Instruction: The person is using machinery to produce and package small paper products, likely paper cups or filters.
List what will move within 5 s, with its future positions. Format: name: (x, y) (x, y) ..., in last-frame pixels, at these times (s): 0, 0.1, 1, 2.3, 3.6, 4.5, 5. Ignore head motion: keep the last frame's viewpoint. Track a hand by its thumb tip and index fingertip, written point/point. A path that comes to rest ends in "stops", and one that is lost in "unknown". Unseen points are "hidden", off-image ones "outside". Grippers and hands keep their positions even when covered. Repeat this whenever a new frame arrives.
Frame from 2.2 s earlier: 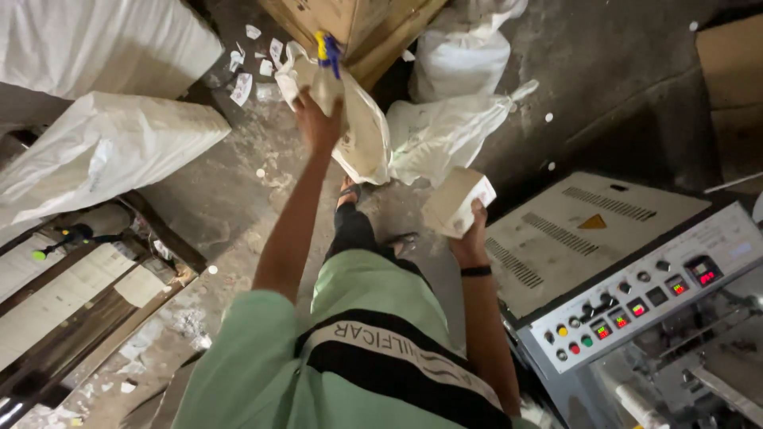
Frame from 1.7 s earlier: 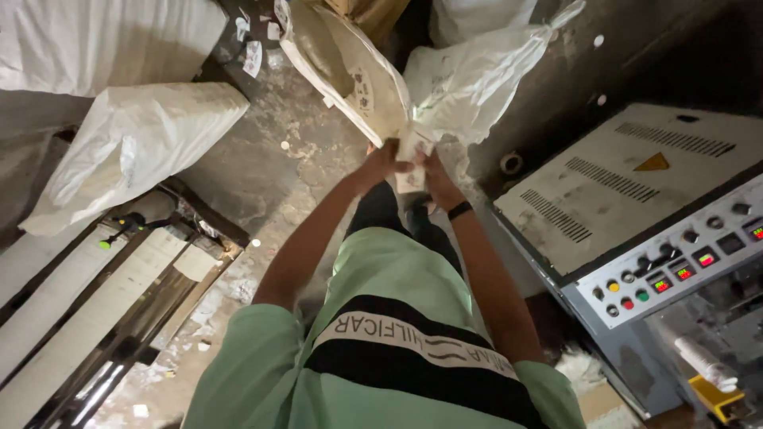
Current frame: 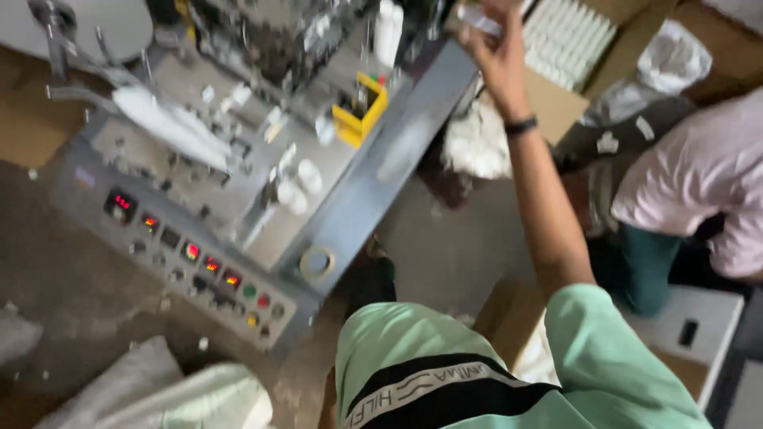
long stack of paper cups: hidden hidden hidden (374, 174) (339, 190) (330, 218) (328, 219)
left hand: (305, 348)/(281, 355) (312, 330)/(293, 336) (424, 62)/(401, 63) (360, 156)/(341, 151) (340, 223)/(355, 208) (314, 213)/(322, 204) (313, 213)/(318, 210)

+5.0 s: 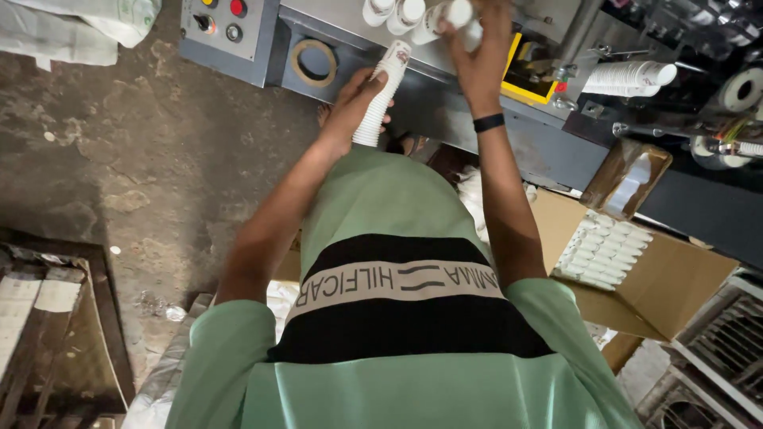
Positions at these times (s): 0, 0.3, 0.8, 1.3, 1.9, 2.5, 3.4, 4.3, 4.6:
long stack of paper cups: (380, 95) (417, 99) (407, 83) (428, 78) (422, 82) (479, 114) (690, 93) hidden hidden
long stack of paper cups: (620, 87) (620, 87) (620, 87) (620, 87) (620, 87) (620, 87) (620, 87) (603, 124) (697, 220)
short stack of paper cups: (444, 20) (426, 21) stops
short stack of paper cups: hidden hidden (487, 55) (462, 37) (466, 37) (441, 33) stops
left hand: (382, 75)/(388, 75) (416, 70)/(437, 86) (403, 82)/(394, 64) (415, 72)/(415, 68) (420, 73)/(414, 72) (473, 86)/(487, 105) (528, 148)/(519, 145) (510, 165)/(505, 159) (587, 154)/(582, 168)
right hand: (440, 25)/outside (449, 69)/(438, 63) (451, 69)/(478, 43) (459, 70)/(495, 47) (467, 55)/(494, 26) (487, 113)/(491, 98) (668, 99)/(708, 82) (597, 118)/(616, 104) (638, 239)/(679, 188)

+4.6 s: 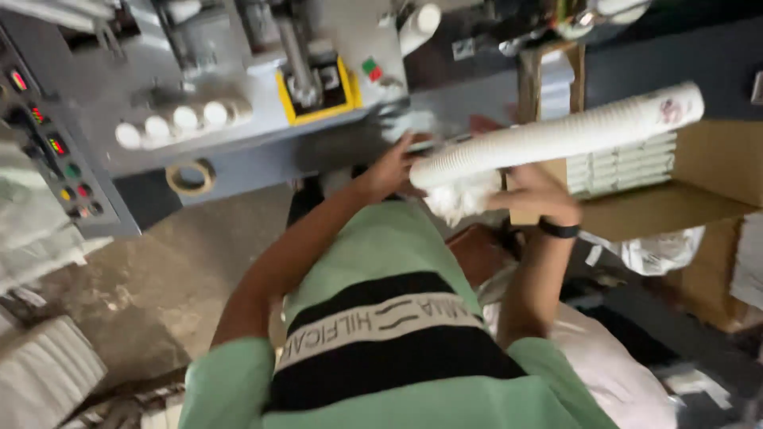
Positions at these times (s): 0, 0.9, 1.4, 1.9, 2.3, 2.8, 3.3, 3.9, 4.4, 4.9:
long stack of paper cups: (554, 135) (177, 233) (171, 245) (175, 231) (196, 217) (197, 213) (244, 218) (443, 114) (410, 72) (410, 72)
short stack of paper cups: hidden (243, 118) (187, 142) (212, 122) (238, 117) stops
left hand: (409, 132)/(432, 139) (163, 216)/(177, 193) (166, 236)/(181, 210) (173, 216)/(175, 190) (207, 207)/(197, 181) (197, 229)/(211, 197) (213, 186)/(264, 190) (286, 177)/(302, 183) (378, 182)/(375, 185) (434, 160)/(425, 161)
right hand: (473, 202)/(474, 134) (234, 138)/(273, 96) (208, 184)/(205, 157) (195, 143)/(186, 125) (206, 178)/(206, 153) (210, 164)/(219, 142) (208, 258)/(203, 220) (423, 115)/(446, 105) (439, 90)/(443, 68) (566, 89)/(572, 88)

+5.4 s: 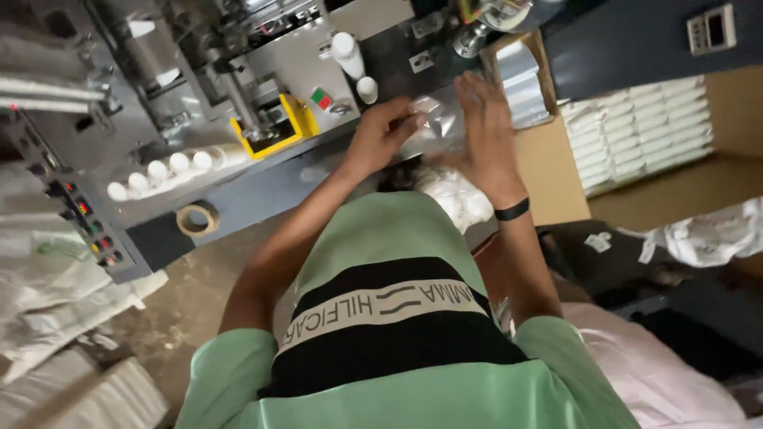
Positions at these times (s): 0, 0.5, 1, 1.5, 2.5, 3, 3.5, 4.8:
short stack of paper cups: (218, 157) (218, 157) (218, 157) (218, 157) (218, 157) (276, 180) (382, 228) hidden
clear plastic sleeve: (432, 117) (240, 206) (84, 271) (203, 244) (236, 247) (207, 247) (363, 239) hidden
left hand: (423, 121)/(419, 116) (226, 217)/(224, 217) (80, 268)/(79, 269) (187, 253)/(187, 249) (248, 223)/(245, 209) (203, 230)/(175, 208) (299, 251)/(303, 239) (184, 252)/(173, 258)
right hand: (429, 154)/(460, 81) (235, 236)/(239, 181) (222, 223)/(230, 211) (229, 253)/(227, 250) (211, 285)/(209, 271) (166, 263)/(169, 231) (373, 255)/(354, 230) (192, 252)/(191, 246)

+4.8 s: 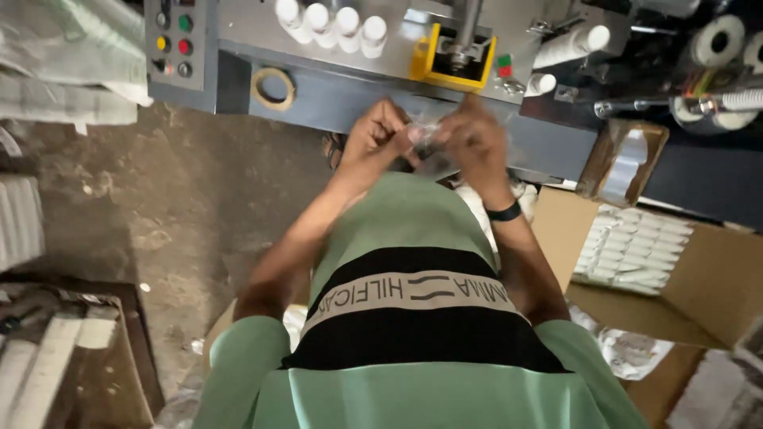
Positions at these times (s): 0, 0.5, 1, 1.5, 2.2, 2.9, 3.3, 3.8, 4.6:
short stack of paper cups: (348, 27) (348, 27) (348, 27) (348, 27) (348, 27) (348, 27) (348, 27) (344, 7) (443, 112)
short stack of paper cups: (373, 36) (373, 36) (384, 55) hidden hidden hidden hidden hidden hidden
clear plastic sleeve: (427, 136) (377, 118) (385, 61) hidden hidden hidden hidden hidden hidden
clear plastic sleeve: hidden hidden hidden hidden hidden (505, 145) (428, 105) (346, 4) (455, 107)
left hand: (416, 133)/(406, 133) (366, 109)/(369, 105) (370, 88)/(375, 70) (449, 136)/(486, 122) (467, 180)/(485, 156) (482, 134)/(474, 124) (419, 97)/(417, 105) (341, 41)/(345, 16) (391, 97)/(399, 84)
right hand: (432, 140)/(437, 134) (374, 127)/(389, 130) (384, 93)/(398, 87) (492, 162)/(507, 146) (494, 213)/(524, 183) (514, 151)/(540, 138) (456, 129)/(447, 133) (366, 15)/outside (367, 111)/(373, 105)

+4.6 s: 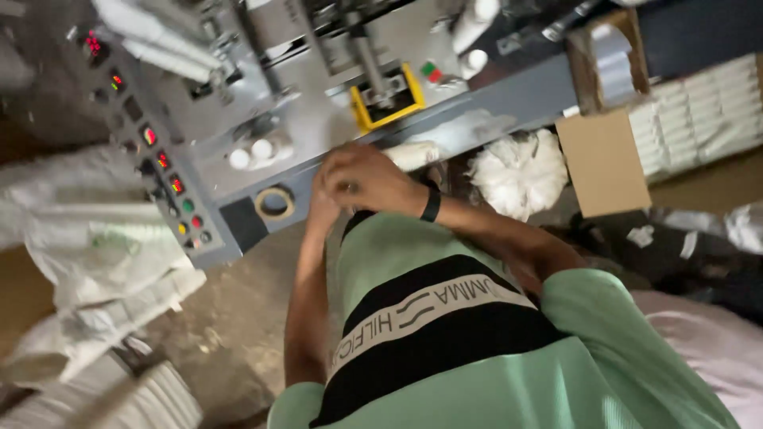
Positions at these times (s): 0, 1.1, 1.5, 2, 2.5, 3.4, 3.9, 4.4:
long stack of paper cups: hidden outside outside outside (661, 4) (258, 253) (263, 258) (285, 234)
short stack of paper cups: hidden hidden hidden hidden hidden (289, 145) (265, 158) (264, 161)
left hand: (351, 183)/(352, 167) (530, 161)/(523, 136) (564, 118)/(559, 89) outside (528, 206)/(532, 124) (233, 217)/(225, 194) (229, 224)/(227, 201) (269, 256)/(307, 238)
right hand: (338, 210)/(340, 202) outside outside (706, 150)/(726, 82) unknown

